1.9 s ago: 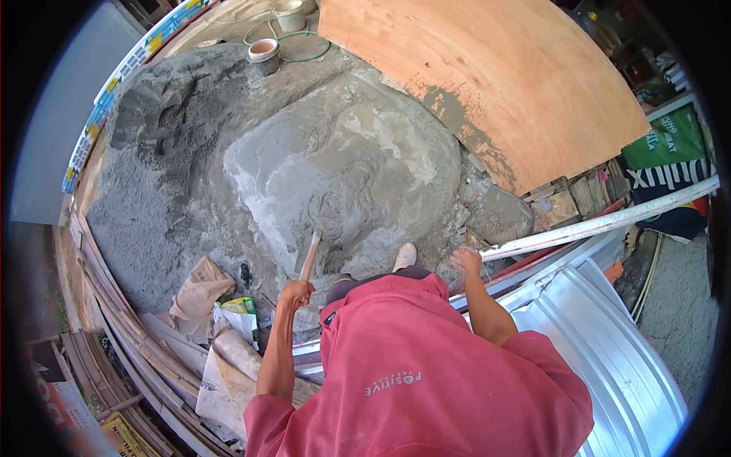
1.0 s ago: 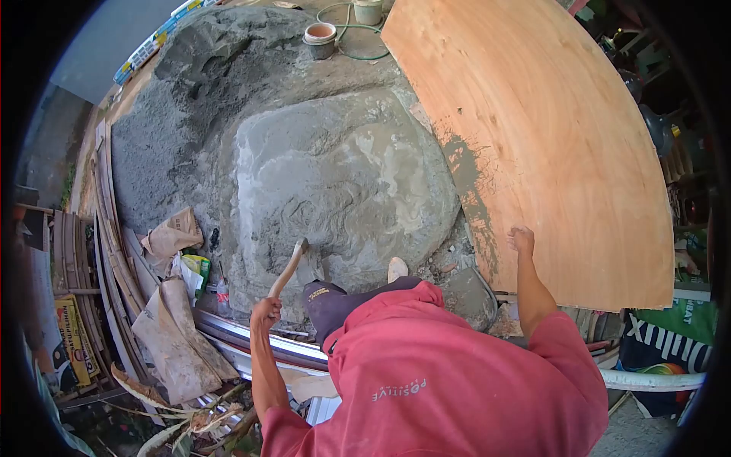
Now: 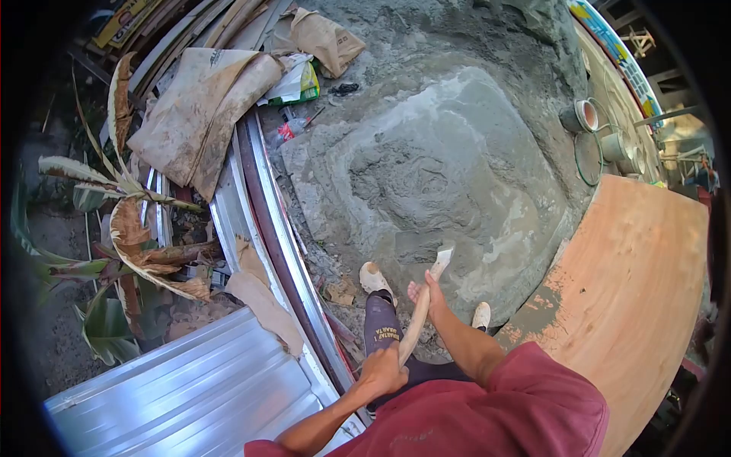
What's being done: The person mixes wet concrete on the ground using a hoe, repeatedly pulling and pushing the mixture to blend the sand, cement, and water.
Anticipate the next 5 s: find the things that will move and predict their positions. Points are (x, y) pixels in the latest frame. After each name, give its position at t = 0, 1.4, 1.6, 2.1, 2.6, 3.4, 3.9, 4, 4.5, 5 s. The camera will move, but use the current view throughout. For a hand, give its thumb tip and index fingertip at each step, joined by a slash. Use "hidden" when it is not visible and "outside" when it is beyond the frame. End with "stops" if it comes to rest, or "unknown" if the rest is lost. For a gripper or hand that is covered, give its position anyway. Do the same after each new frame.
hoe with wooden handle: (426, 295) (461, 232) (469, 229) (442, 192) (473, 237) (406, 202) (410, 213) (423, 220) (491, 238) (468, 237)
left hand: (399, 362)/(391, 345) (502, 305)/(496, 303) (510, 315)/(504, 309) (471, 243)/(466, 241) (499, 316)/(492, 309) (462, 259)/(456, 257) (469, 265)/(466, 267) (488, 273)/(486, 274) (539, 319)/(536, 320) (476, 299)/(463, 301)
right hand: (421, 277)/(413, 290) (476, 275)/(477, 270) (482, 281)/(484, 276) (444, 202)/(449, 210) (479, 281)/(482, 279) (431, 238)/(434, 231) (419, 235)/(421, 229) (436, 243)/(438, 237) (497, 268)/(500, 262) (461, 251)/(462, 250)

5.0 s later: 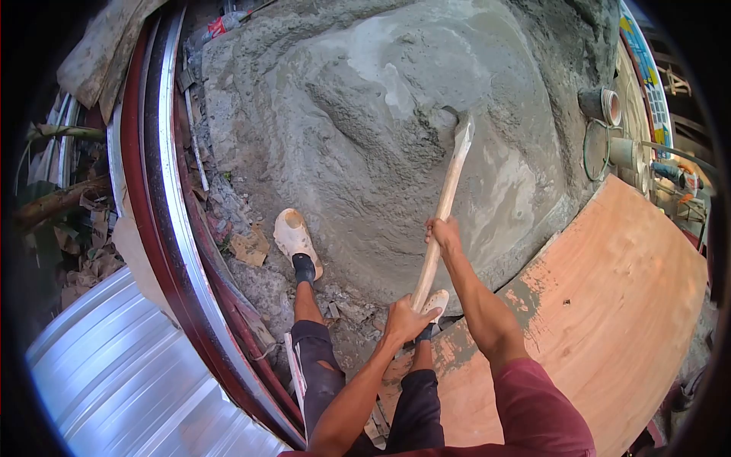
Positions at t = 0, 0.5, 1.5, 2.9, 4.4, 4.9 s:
hoe with wooden handle: (447, 200) (421, 269) (420, 292) (399, 274) (427, 173) (489, 376)
left hand: (440, 309)/(418, 302) (364, 416)/(350, 412) (392, 407)/(386, 405) (386, 382)/(381, 379) (372, 321)/(366, 318) outside
right hand: (430, 220)/(430, 218) (379, 326)/(386, 323) (397, 353)/(402, 349) (386, 327)/(389, 326) (390, 223)/(395, 223) (490, 328)/(489, 334)

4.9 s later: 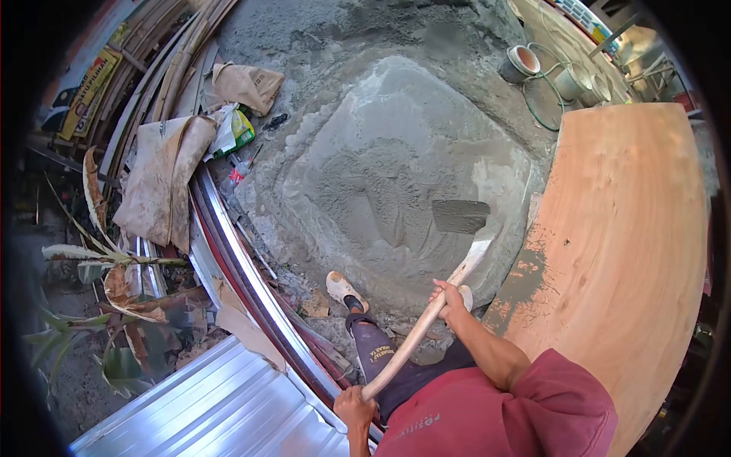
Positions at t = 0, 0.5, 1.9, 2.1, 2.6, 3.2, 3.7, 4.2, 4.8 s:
hoe with wooden handle: (440, 299) (480, 326) (270, 226) (242, 197) (222, 138) (233, 76) (265, 49) (321, 5) outside
left hand: (367, 392)/(364, 386) (392, 405)/(393, 398) (180, 228)/(182, 206) (158, 195)/(162, 176) (156, 119)/(168, 106) (196, 32)/(210, 23) (234, 3)/outside outside outside
right hand: (434, 275)/(439, 279) (480, 288)/(484, 293) (331, 212)/(329, 221) (306, 187)/(303, 195) (289, 144)/(280, 150) (288, 115)/(275, 116) (311, 88)/(303, 89) (353, 39)/(347, 41) (340, 41)/(341, 42)

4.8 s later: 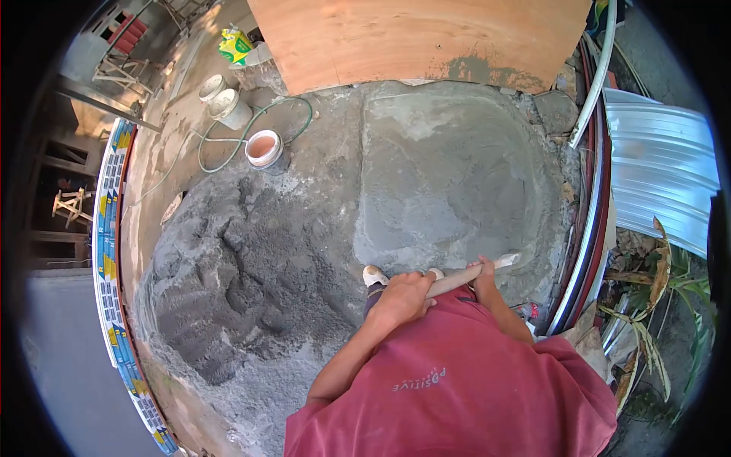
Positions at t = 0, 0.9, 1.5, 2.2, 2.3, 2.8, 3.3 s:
hoe with wooden handle: (461, 278) (464, 263) (388, 116) (385, 128) (385, 130) (392, 150) (410, 175)
left hand: (433, 299)/(431, 279) (444, 252)/(433, 239) (361, 149)/(360, 145) (387, 163)/(382, 161) (386, 166)/(380, 164) (396, 184)/(390, 182) (421, 228)/(413, 225)
right hand: (479, 254)/(477, 254) (479, 260)/(478, 265) (388, 122)/(389, 124) (384, 140)/(388, 139) (383, 143)/(388, 142) (391, 161)/(396, 159) (404, 191)/(409, 190)

